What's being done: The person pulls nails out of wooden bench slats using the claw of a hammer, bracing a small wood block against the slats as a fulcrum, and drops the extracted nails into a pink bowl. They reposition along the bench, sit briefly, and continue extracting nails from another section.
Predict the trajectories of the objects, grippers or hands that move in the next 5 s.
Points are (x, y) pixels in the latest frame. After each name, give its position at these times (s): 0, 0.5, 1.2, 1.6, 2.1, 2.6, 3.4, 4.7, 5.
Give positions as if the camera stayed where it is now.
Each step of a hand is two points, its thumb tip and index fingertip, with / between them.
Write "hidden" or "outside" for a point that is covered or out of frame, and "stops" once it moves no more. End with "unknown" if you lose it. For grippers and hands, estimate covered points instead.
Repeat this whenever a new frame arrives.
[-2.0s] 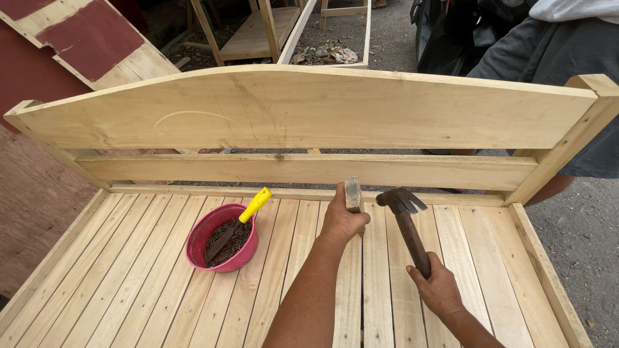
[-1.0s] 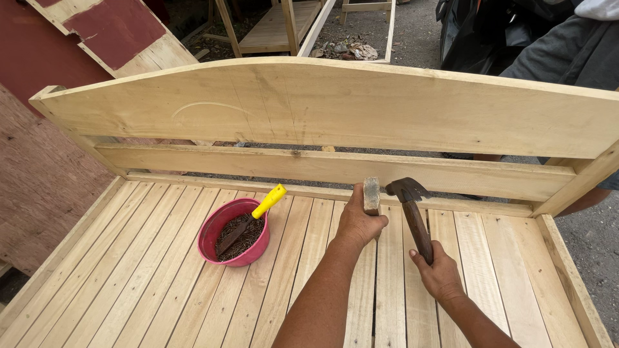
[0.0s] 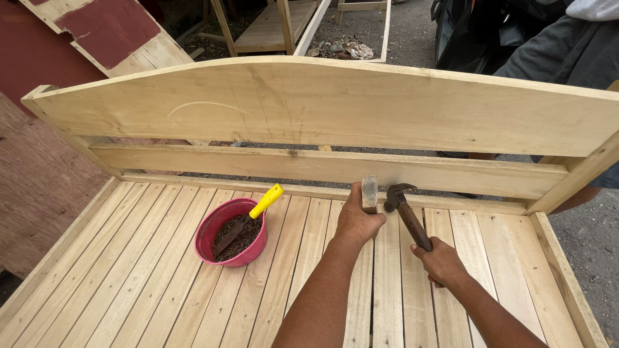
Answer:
claw hammer with wooden handle: (413, 228) (422, 232) (446, 264) (444, 264) (443, 268) (460, 231) (452, 234) (426, 236) (441, 228)
wedge-shaped wood block: (369, 198) (366, 201) (359, 206) (381, 200) (398, 218) (396, 211) (401, 216) (405, 216) (405, 219)
left hand: (380, 220)/(368, 185) (377, 222)/(364, 183) (374, 225)/(362, 199) (395, 214)/(383, 186) (408, 238)/(400, 204) (413, 235)/(400, 197) (413, 235)/(403, 198) (417, 242)/(407, 208) (416, 243)/(407, 209)
right hand: (413, 246)/(423, 256) (422, 254)/(434, 261) (444, 295)/(457, 304) (442, 294)/(456, 302) (440, 298)/(453, 307) (453, 267)/(462, 276) (453, 276)/(471, 285) (424, 258)/(436, 265) (431, 249)/(440, 255)

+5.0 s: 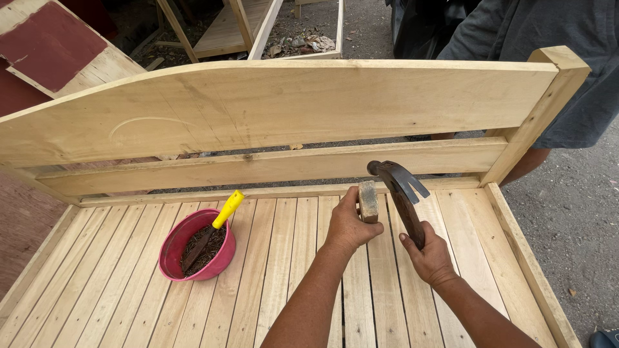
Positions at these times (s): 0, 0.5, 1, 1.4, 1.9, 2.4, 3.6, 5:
claw hammer with wooden handle: (407, 210) (407, 202) (398, 215) (441, 238) (451, 250) (454, 259) (466, 224) (451, 288)
wedge-shaped wood block: (368, 207) (370, 205) (364, 204) (364, 208) (380, 188) (395, 213) (418, 207) (421, 198)
left hand: (381, 229)/(370, 197) (383, 229)/(371, 194) (376, 226)/(366, 196) (377, 227)/(366, 200) (399, 203)/(375, 170) (418, 229)/(398, 199) (435, 226)/(419, 188) (410, 179)/(418, 168)
right hand: (400, 232)/(410, 236) (398, 226)/(410, 231) (399, 233)/(411, 240) (439, 263)/(452, 273) (451, 278)/(463, 289) (454, 288)/(464, 302) (470, 262)/(486, 277) (452, 319)/(457, 328)

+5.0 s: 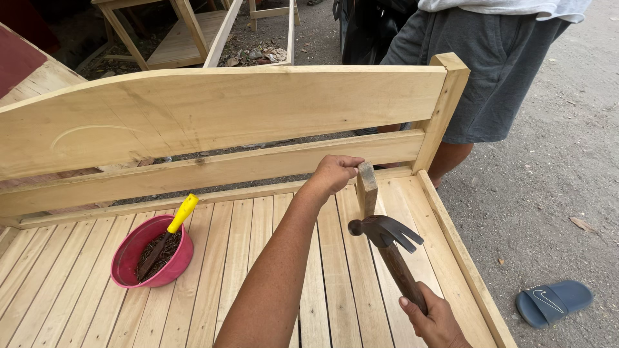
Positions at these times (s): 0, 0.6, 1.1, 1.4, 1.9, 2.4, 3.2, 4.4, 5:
claw hammer with wooden handle: (399, 268) (376, 255) (372, 218) (367, 209) (366, 205) (364, 204) (370, 202) (379, 266) (437, 259)
wedge-shaped wood block: (367, 189) (380, 187) (388, 190) (386, 198) (385, 197) (384, 198) (390, 192) (368, 184) (370, 191)
left hand: (355, 173)/(362, 163) (408, 189)/(383, 155) (419, 184)/(410, 161) (424, 192)/(419, 167) (426, 193)/(419, 167) (427, 194)/(419, 171) (439, 198)/(425, 196) (379, 200)/(375, 163) (390, 211)/(372, 174)
right hand: (400, 295)/(406, 303) (376, 282)/(387, 287) (363, 246)/(367, 252) (359, 235)/(376, 239) (360, 228)/(379, 230) (357, 229)/(373, 235) (366, 231)/(373, 238) (391, 296)/(398, 295) (434, 298)/(439, 301)

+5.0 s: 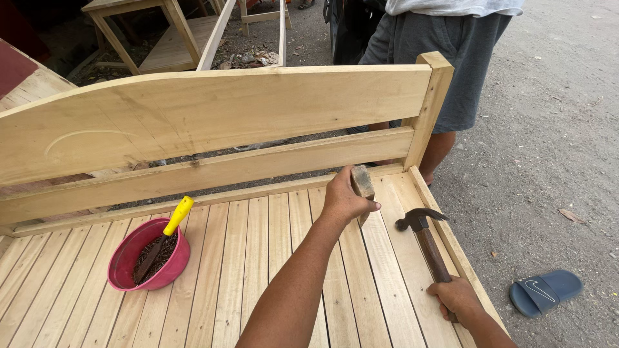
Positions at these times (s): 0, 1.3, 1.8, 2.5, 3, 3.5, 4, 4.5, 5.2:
claw hammer with wooden handle: (431, 254) (430, 253) (445, 181) (444, 210) (432, 210) (442, 210) (430, 215) (453, 217) (395, 237)
wedge-shaped wood block: (363, 189) (380, 189) (388, 189) (392, 196) (390, 199) (391, 197) (390, 202) (394, 195) (405, 189)
left hand: (382, 207)/(364, 171) (394, 209)/(378, 170) (402, 206)/(386, 167) (408, 211)/(390, 178) (404, 213)/(387, 180) (405, 215)/(389, 183) (388, 210)/(382, 178) (344, 167)/(356, 151) (438, 202)/(431, 185)
right hand: (429, 292)/(434, 295) (422, 286)/(432, 289) (428, 230)/(442, 236) (441, 255)/(460, 267) (431, 255)/(443, 257) (441, 260)/(456, 269) (435, 264)/(445, 259) (439, 269)/(454, 281) (386, 275)/(394, 277)

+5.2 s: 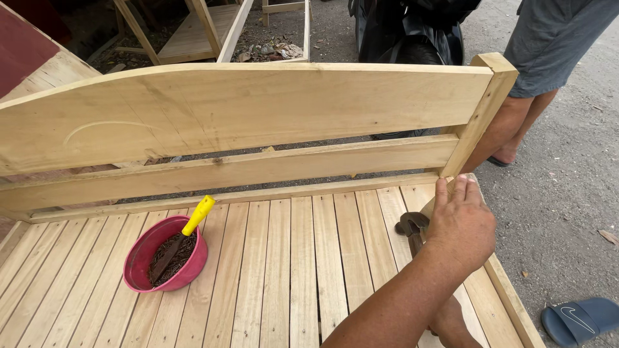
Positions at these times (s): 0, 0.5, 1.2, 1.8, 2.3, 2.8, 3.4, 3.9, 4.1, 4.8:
claw hammer with wooden handle: (421, 249) (415, 208) (413, 211) (416, 207) (413, 205) (400, 223) (425, 293) (450, 284) (484, 287) (512, 241)
wedge-shaped wood block: (440, 201) (451, 209) (447, 209) (446, 209) (444, 209) (434, 211) (453, 204) (466, 141) (445, 187) (463, 195)
left hand: (482, 221)/(473, 200) (518, 226)/(509, 219) (515, 239)/(502, 222) (514, 233)/(500, 216) (513, 229)/(495, 216) (492, 219)/(488, 191) (458, 233)/(450, 173) (484, 162)/(458, 115) (462, 201)/(441, 161) (480, 212)/(456, 172)
right hand: (410, 290)/(418, 292) (399, 234)/(412, 243) (406, 230)/(409, 246) (413, 232)/(410, 246) (412, 226)/(409, 241) (398, 244)/(407, 259) (440, 333)/(447, 330) (462, 329)/(472, 326) (483, 326)/(492, 327) (496, 282)/(507, 291)

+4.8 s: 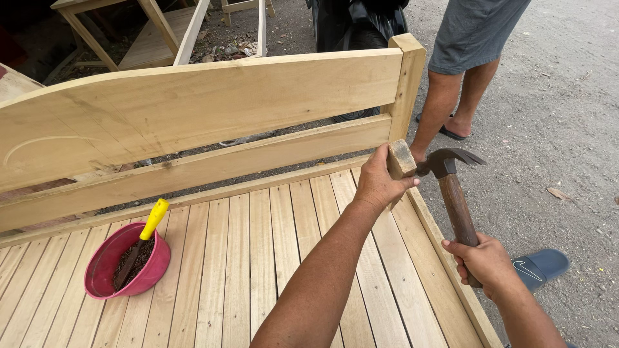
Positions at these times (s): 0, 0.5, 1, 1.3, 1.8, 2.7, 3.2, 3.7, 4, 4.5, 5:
claw hammer with wooden handle: (456, 207) (454, 213) (478, 182) (493, 170) (466, 198) (445, 199) (408, 184) (392, 175) (392, 195) (419, 166) (421, 186)
wedge-shaped wood block: (399, 169) (396, 172) (409, 165) (411, 168) (413, 167) (408, 173) (419, 175) stops
left hand: (420, 183)/(397, 149) (414, 186)/(392, 154) (426, 181)/(401, 147) (425, 184)/(402, 149) (430, 189)/(405, 152) (429, 193)/(401, 159) (327, 200)/(326, 170) (306, 229)/(305, 211) (316, 245)/(323, 221) (318, 244)/(322, 220) (317, 246)/(318, 220)
right hand: (444, 246)/(455, 253) (443, 253)/(453, 262) (456, 234)/(473, 244) (464, 224)/(478, 230) (453, 239)/(466, 247) (433, 243)/(446, 248) (388, 220)/(398, 227) (373, 205)/(382, 212) (372, 218)/(381, 226) (383, 196)/(393, 201) (392, 217)/(399, 225)

